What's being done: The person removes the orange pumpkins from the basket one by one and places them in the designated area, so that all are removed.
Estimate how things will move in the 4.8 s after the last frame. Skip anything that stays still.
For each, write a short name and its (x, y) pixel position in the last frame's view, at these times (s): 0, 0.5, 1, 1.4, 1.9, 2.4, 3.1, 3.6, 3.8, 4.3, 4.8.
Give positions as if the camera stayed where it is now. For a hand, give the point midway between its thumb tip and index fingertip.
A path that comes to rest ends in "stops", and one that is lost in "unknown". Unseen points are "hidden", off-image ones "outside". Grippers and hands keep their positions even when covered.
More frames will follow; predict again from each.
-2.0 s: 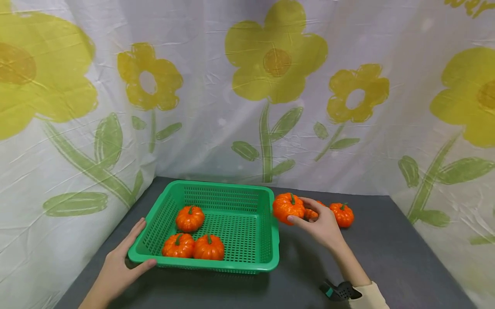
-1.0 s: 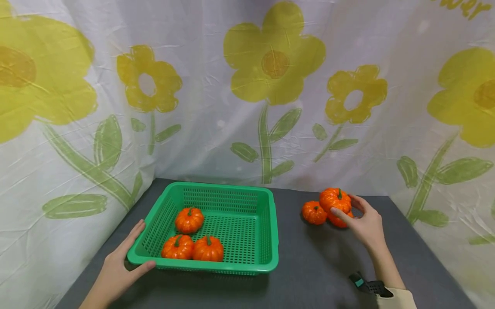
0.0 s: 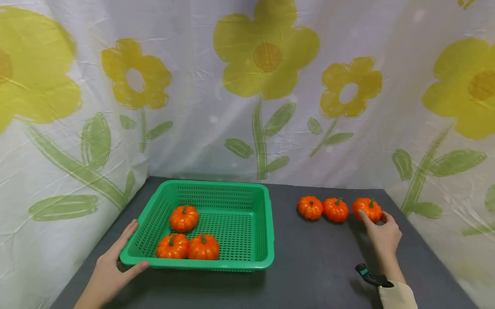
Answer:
right hand: (367, 210) (363, 214) (363, 212) (366, 214) (376, 208) (308, 188) (241, 185) (216, 185) (208, 185) (202, 193) (194, 218)

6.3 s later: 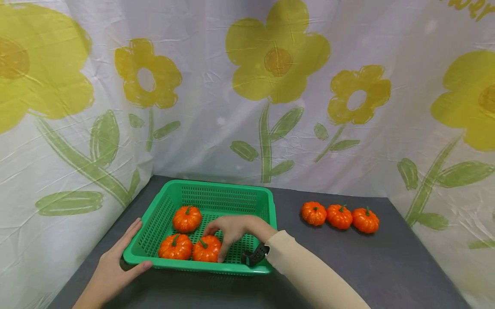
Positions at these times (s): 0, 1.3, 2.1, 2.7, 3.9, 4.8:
small orange pumpkin: (207, 250) (214, 233) (245, 206) (286, 205) (319, 229) (319, 234)
right hand: (205, 247) (210, 230) (243, 205) (283, 206) (318, 229) (317, 233)

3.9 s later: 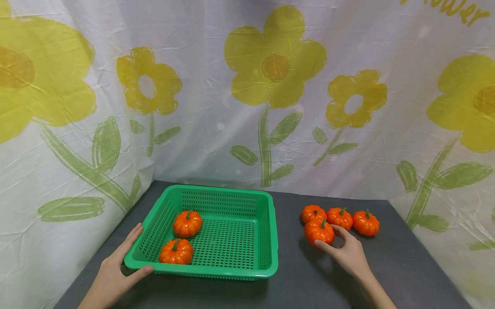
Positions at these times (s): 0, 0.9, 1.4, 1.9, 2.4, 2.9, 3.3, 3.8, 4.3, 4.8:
right hand: (318, 232) (318, 237) (318, 237) (320, 235) (320, 234) (322, 233) (320, 225) (293, 209) (264, 199) (233, 188)

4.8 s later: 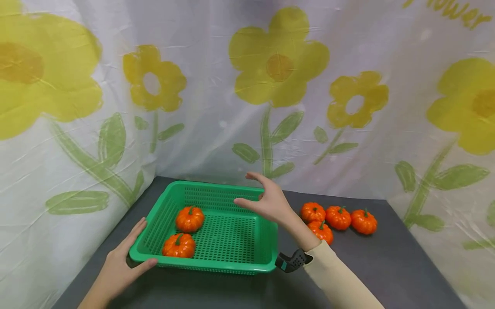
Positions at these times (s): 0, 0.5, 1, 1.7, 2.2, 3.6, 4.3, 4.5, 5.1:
small orange pumpkin: (189, 219) (189, 219) (189, 219) (189, 219) (190, 220) (182, 199) (198, 199) (212, 203) (243, 215)
right hand: (235, 186) (210, 183) (190, 185) (190, 203) (190, 217) (183, 198) (199, 199) (213, 204) (244, 216)

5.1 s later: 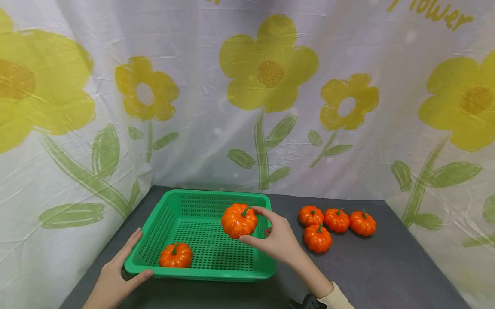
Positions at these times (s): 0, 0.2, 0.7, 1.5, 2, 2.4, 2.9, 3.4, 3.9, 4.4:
small orange pumpkin: (239, 221) (250, 222) (283, 221) (322, 232) (348, 236) (347, 241) stops
right hand: (240, 221) (251, 223) (284, 224) (323, 233) (348, 237) (346, 242) (345, 243) (344, 243) (346, 241) (351, 234)

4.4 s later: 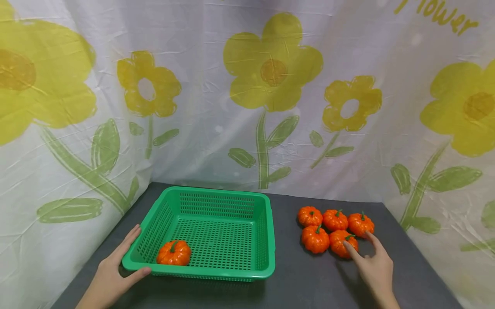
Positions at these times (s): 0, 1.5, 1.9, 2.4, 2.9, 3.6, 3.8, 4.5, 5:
right hand: (349, 236) (258, 204) (235, 198) (213, 194) (199, 195) (178, 219) (176, 236) (175, 249) (175, 249)

